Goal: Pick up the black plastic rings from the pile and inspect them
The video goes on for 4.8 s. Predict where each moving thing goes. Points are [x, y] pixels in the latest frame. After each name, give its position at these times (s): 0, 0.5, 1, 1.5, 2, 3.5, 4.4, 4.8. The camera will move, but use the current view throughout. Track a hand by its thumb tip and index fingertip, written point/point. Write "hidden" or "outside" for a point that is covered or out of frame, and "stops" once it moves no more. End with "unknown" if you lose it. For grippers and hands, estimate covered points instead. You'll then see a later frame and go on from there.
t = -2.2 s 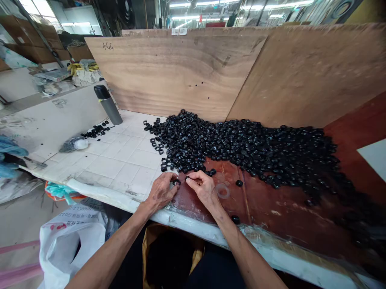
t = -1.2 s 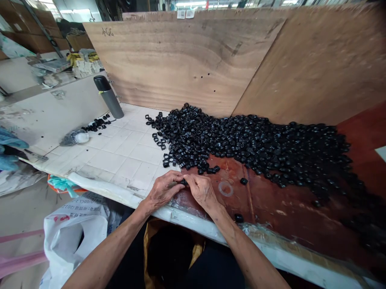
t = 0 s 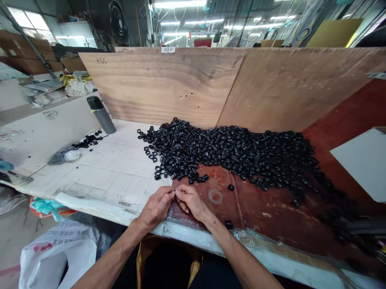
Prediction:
black plastic ring: [173, 200] [174, 209] hidden hidden hidden hidden hidden hidden
black plastic ring: hidden hidden hidden [165, 186] [165, 190] [171, 193] [171, 190] [169, 191]
left hand: [171, 199]/[178, 195] [172, 214]/[176, 213] [167, 181]/[165, 171] [164, 190]/[167, 183] [163, 184]/[164, 184] [171, 198]/[171, 191] [170, 196]/[170, 189] [169, 195]/[169, 188]
right hand: [175, 191]/[179, 199] [179, 189]/[187, 198] [190, 185]/[188, 182] [177, 196]/[179, 194] [181, 192]/[179, 190] [174, 193]/[173, 192] [174, 192]/[172, 190] [172, 194]/[176, 199]

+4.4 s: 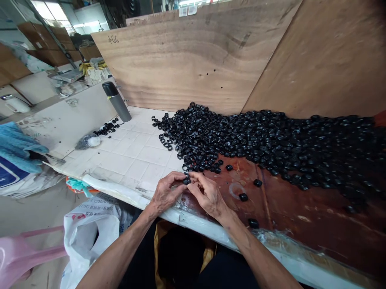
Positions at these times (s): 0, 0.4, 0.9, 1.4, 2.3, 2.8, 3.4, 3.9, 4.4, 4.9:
left hand: [186, 186]/[186, 179] [184, 185]/[184, 178] [183, 194]/[191, 189] [191, 185]/[194, 178] [190, 181]/[194, 177] [194, 182]/[191, 172] [195, 182]/[195, 176] [198, 185]/[197, 182] [196, 181]/[196, 175] [196, 180]/[194, 174]
right hand: [190, 182]/[188, 180] [188, 185]/[193, 190] [188, 186]/[191, 190] [205, 180]/[200, 172] [203, 178]/[203, 170] [200, 178]/[197, 174] [198, 178]/[197, 176] [197, 174]/[198, 185] [198, 177]/[198, 180] [201, 174]/[199, 177]

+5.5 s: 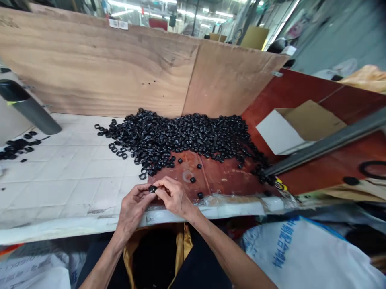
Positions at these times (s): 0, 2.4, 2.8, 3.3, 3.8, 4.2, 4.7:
black plastic ring: hidden hidden hidden [141, 178] [145, 183] [149, 180] [150, 179]
left hand: [155, 193]/[151, 187] [151, 203]/[153, 203] [149, 202]/[151, 204] [144, 183]/[140, 177] [145, 186]/[145, 181] [147, 185]/[148, 176] [150, 185]/[148, 179]
right hand: [158, 190]/[155, 188] [197, 218]/[197, 199] [181, 167]/[192, 160] [163, 172]/[159, 167] [161, 180]/[156, 178] [159, 173]/[158, 172] [155, 179]/[153, 175]

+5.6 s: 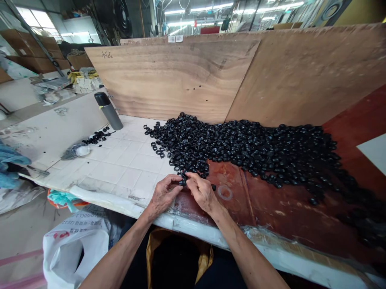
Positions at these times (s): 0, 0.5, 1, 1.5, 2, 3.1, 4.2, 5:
black plastic ring: [183, 182] [181, 181] [176, 187] hidden hidden hidden hidden hidden
black plastic ring: hidden hidden hidden hidden [177, 187] [186, 185] stops
left hand: [182, 187]/[183, 181] [181, 185]/[181, 179] [173, 193]/[177, 186] [183, 188]/[181, 183] [174, 184]/[175, 181] [187, 190]/[185, 183] stops
right hand: [188, 181]/[185, 182] [185, 185]/[186, 186] [181, 190]/[177, 189] [202, 192]/[198, 188] [192, 186]/[189, 181] [188, 189]/[188, 183] [190, 187]/[189, 188] [192, 189]/[189, 187]

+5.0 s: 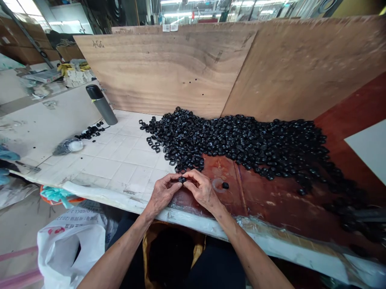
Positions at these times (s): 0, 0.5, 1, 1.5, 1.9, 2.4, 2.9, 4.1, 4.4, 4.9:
right hand: [186, 182]/[183, 180] [185, 178]/[185, 187] [182, 183]/[187, 189] [184, 182]/[185, 182] [184, 177]/[187, 189] [183, 183]/[183, 184] [183, 183]/[183, 184] [194, 172]/[195, 169] [200, 171]/[200, 170] [188, 178]/[188, 174]

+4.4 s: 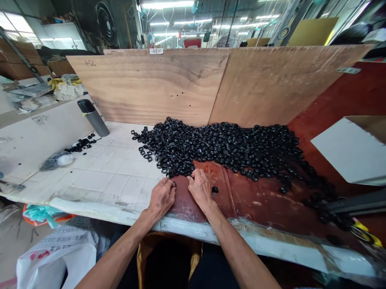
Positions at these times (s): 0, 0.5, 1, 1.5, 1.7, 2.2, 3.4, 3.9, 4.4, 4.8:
black plastic ring: [174, 185] [172, 186] [174, 185] [176, 185] [176, 185] [175, 185] [173, 183] [174, 184] [175, 184] [178, 191]
left hand: [172, 188]/[175, 188] [172, 190]/[172, 181] [175, 190]/[171, 183] [176, 190]/[176, 184] [176, 190]/[177, 184] [175, 189]/[175, 184] [174, 186]/[174, 181] [175, 188]/[176, 184] [175, 187]/[176, 184] [176, 197]/[180, 192]
right hand: [191, 177]/[192, 177] [179, 185]/[180, 181] [179, 186]/[176, 185] [179, 185]/[177, 182] [179, 184]/[178, 185] [179, 186]/[176, 184] [178, 185]/[179, 190] [179, 183]/[178, 186] [178, 186]/[177, 185] [181, 184]/[183, 189]

